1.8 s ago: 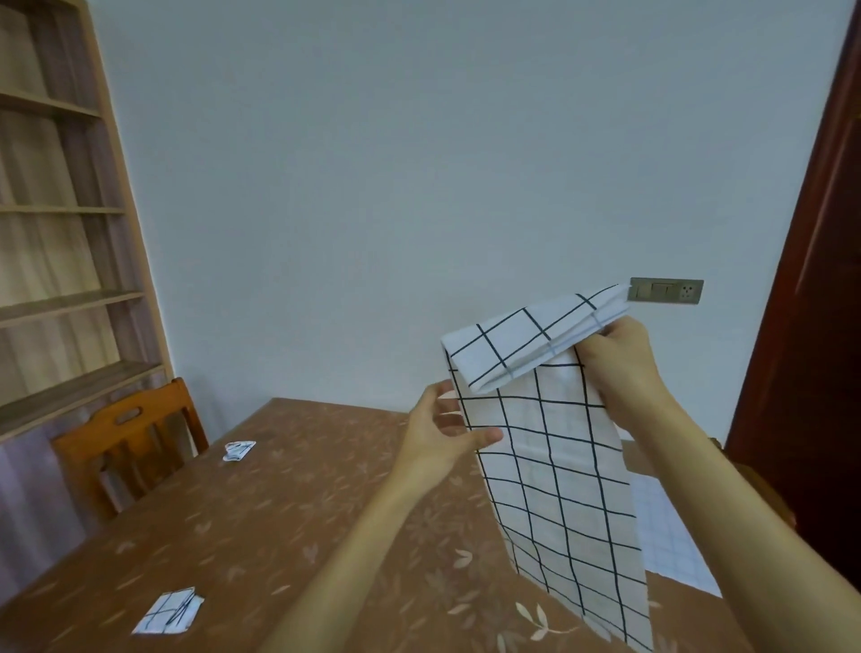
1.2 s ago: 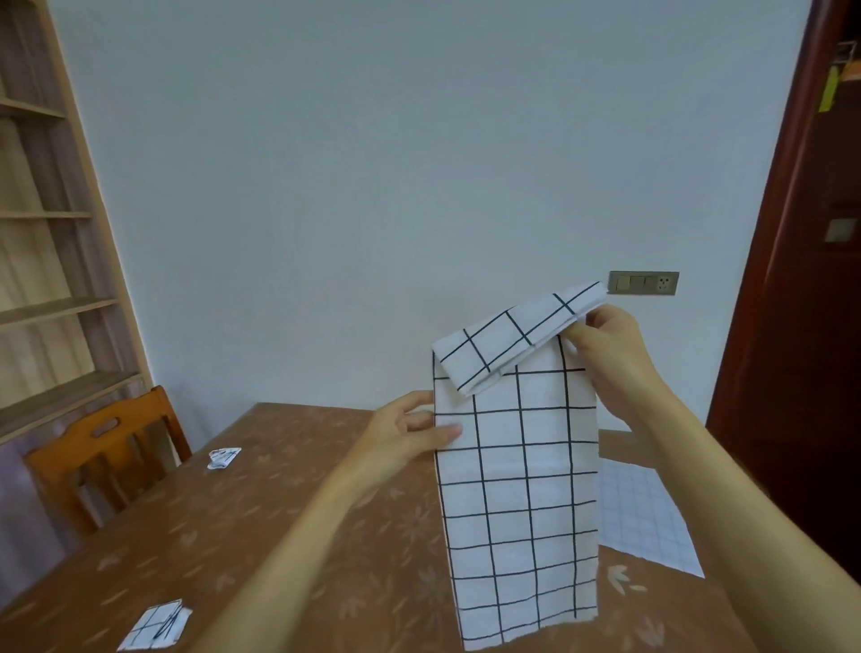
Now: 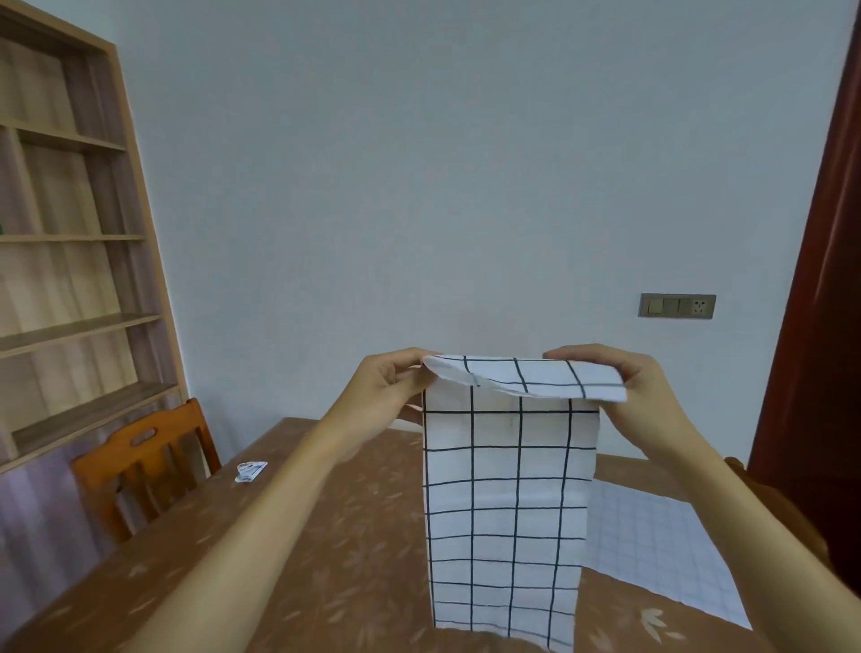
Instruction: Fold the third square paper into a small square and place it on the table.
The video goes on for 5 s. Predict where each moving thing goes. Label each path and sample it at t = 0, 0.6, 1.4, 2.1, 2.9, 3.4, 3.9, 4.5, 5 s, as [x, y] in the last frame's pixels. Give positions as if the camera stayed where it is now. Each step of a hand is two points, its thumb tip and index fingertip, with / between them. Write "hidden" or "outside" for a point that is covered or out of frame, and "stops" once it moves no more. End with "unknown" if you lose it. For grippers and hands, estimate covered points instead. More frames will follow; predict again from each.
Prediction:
white black-checked cloth square: [511, 491] [501, 501] [506, 497] [475, 510] [480, 529] [479, 497] [462, 518] [465, 538] [469, 501]
left hand: [435, 368]/[456, 362] [405, 361]/[435, 376] [434, 421]/[438, 391] [429, 409]/[435, 392] [411, 399]/[423, 401] [415, 406]/[408, 374] [415, 421]/[408, 414] [378, 409]/[410, 414] [416, 405]/[411, 372]
right hand: [571, 379]/[550, 362] [573, 370]/[550, 380] [535, 401]/[528, 391] [531, 427]/[529, 415] [576, 392]/[543, 401] [522, 426]/[516, 417] [519, 431]/[508, 418] [579, 426]/[539, 431] [539, 407]/[519, 418]

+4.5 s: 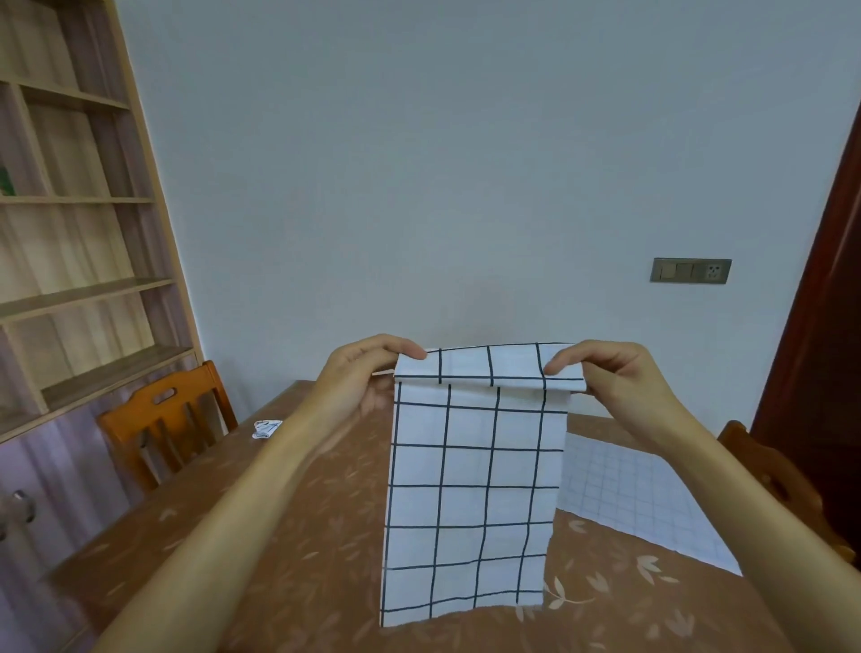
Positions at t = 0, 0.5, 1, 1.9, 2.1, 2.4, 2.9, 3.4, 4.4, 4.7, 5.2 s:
white black-checked cloth square: [476, 474] [481, 441] [481, 454] [509, 453] [503, 443] [507, 450] [491, 441] [492, 432] [507, 429] [513, 439] [510, 442]
left hand: [394, 357]/[425, 361] [430, 352]/[425, 321] [445, 368]/[421, 366] [445, 389]/[448, 368] [441, 382]/[445, 365] [443, 376]/[447, 368] [431, 388]/[444, 367] [434, 388]/[436, 364] [429, 391]/[438, 376] [411, 382]/[440, 388] [453, 429]/[453, 401]
right hand: [588, 374]/[549, 377] [550, 353]/[530, 366] [544, 375]/[533, 372] [580, 361]/[555, 348] [582, 349]/[542, 367] [547, 382]/[541, 380] [551, 388]/[537, 376] [577, 354]/[538, 349] [560, 393]/[545, 387] [572, 404]/[546, 398] [550, 404]/[553, 358]

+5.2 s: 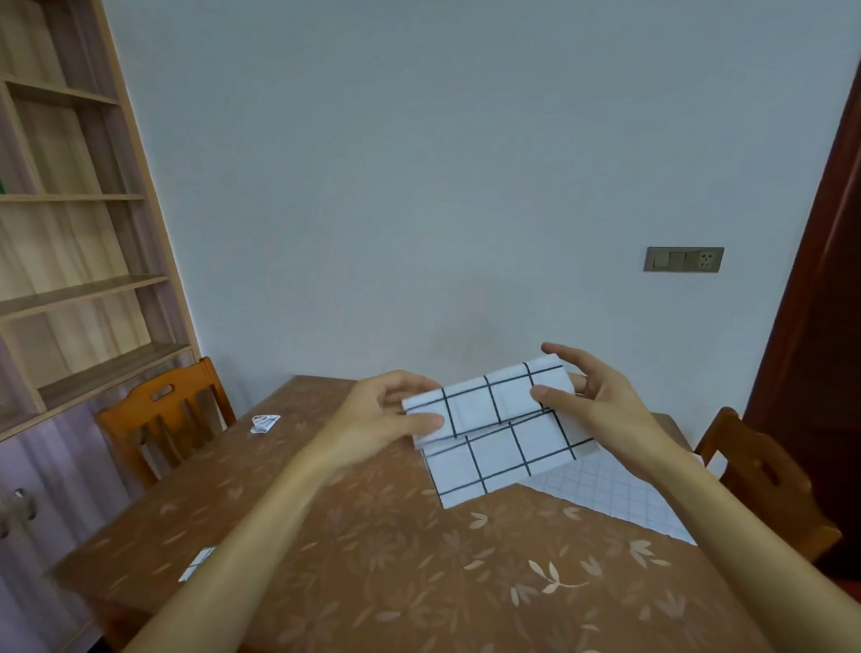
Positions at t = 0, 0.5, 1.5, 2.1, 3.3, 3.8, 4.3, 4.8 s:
white black-checked cloth square: [498, 428] [475, 409] [420, 405] [437, 415] [468, 432] [477, 433] [468, 460] [474, 461]
left hand: [441, 417]/[442, 389] [465, 401]/[462, 380] [395, 385]/[404, 387] [436, 402]/[424, 377] [474, 400]/[467, 384] [458, 426]/[464, 403] [428, 424]/[455, 431] [444, 427]/[451, 419]
right hand: [536, 391]/[540, 346] [502, 398]/[502, 382] [490, 422]/[474, 416] [478, 442]/[466, 421] [479, 425]/[464, 415] [493, 425]/[471, 404] [508, 418]/[491, 433] [481, 455]/[466, 429]

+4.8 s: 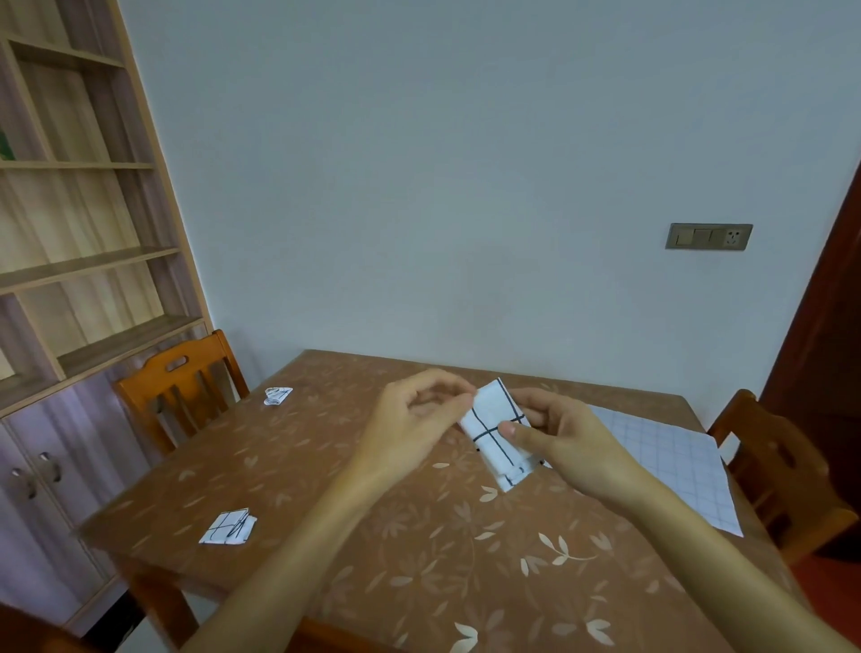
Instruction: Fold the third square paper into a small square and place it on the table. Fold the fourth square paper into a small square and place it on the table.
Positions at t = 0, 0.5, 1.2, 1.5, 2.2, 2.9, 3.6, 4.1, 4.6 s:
white black-checked cloth square: [498, 434] [491, 438] [531, 526] [539, 542] [537, 583] stops
left hand: [468, 399]/[474, 391] [482, 425]/[465, 432] [521, 481]/[533, 521] [527, 511]/[524, 538] [520, 568]/[510, 576] [525, 581]/[529, 575] [517, 597]/[513, 577] [547, 635]/[546, 632] outside
right hand: [504, 428]/[489, 402] [491, 435]/[502, 425] [554, 483]/[557, 521] [553, 507]/[551, 530] [551, 565]/[558, 578] [546, 596]/[559, 574] [554, 588]/[561, 574] [656, 648]/[631, 618] outside

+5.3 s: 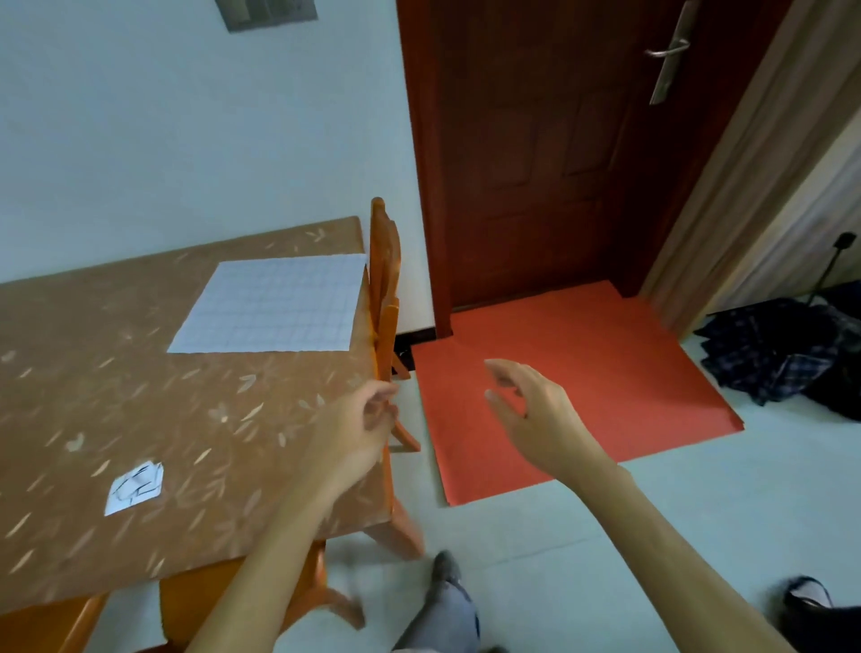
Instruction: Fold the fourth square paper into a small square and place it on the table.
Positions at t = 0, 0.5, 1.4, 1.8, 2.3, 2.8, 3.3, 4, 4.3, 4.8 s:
white black-checked cloth square: [276, 304] [276, 304] [276, 304] [276, 304] [276, 304] [289, 317] [285, 293] [208, 133] [236, 65] [293, 64]
left hand: [391, 408]/[401, 385] [404, 270]/[410, 257] [338, 207]/[333, 203] [285, 232]/[279, 230] [223, 300]/[218, 306] [215, 317]/[184, 344] [194, 297]/[195, 307] [110, 120]/[105, 126] [137, 34]/[119, 42] outside/[203, 4]
right hand: [490, 392]/[486, 360] [483, 248]/[477, 231] [363, 170]/[347, 165] [307, 194]/[292, 193] [250, 248]/[242, 251] [242, 271]/[248, 265] [238, 250]/[235, 244] [202, 77]/[209, 82] [215, 8]/[222, 6] [230, 22]/[233, 12]

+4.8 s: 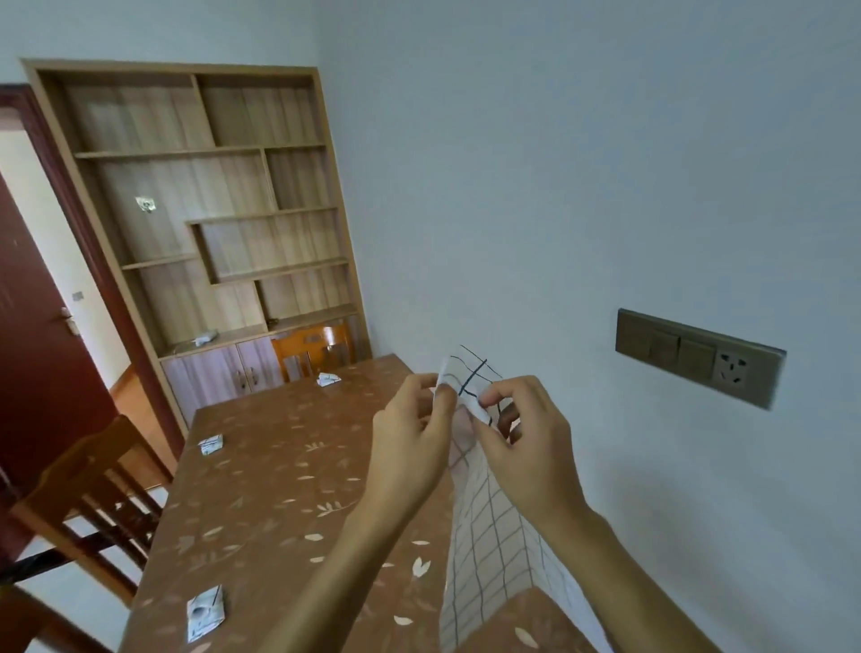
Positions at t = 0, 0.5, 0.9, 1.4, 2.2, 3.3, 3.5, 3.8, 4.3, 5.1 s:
white black-checked cloth square: [491, 518] [497, 476] [493, 485] [523, 520] [544, 472] [579, 527] [576, 521] [589, 531] [583, 494] [591, 487]
left hand: [448, 375]/[452, 381] [425, 347]/[429, 374] [399, 348]/[383, 325] [499, 389]/[496, 385] [465, 366]/[452, 358] [499, 380]/[505, 370] [479, 359]/[503, 352] [475, 347]/[509, 356] [520, 353]/[517, 313] [522, 354]/[533, 342]
right hand: [469, 410]/[484, 402] [516, 389]/[527, 360] [505, 414]/[506, 426] [518, 438]/[518, 432] [591, 433]/[596, 454] [648, 390]/[622, 379] [685, 390]/[647, 394] [701, 383]/[667, 395] [652, 391]/[647, 362] [690, 373]/[669, 364]

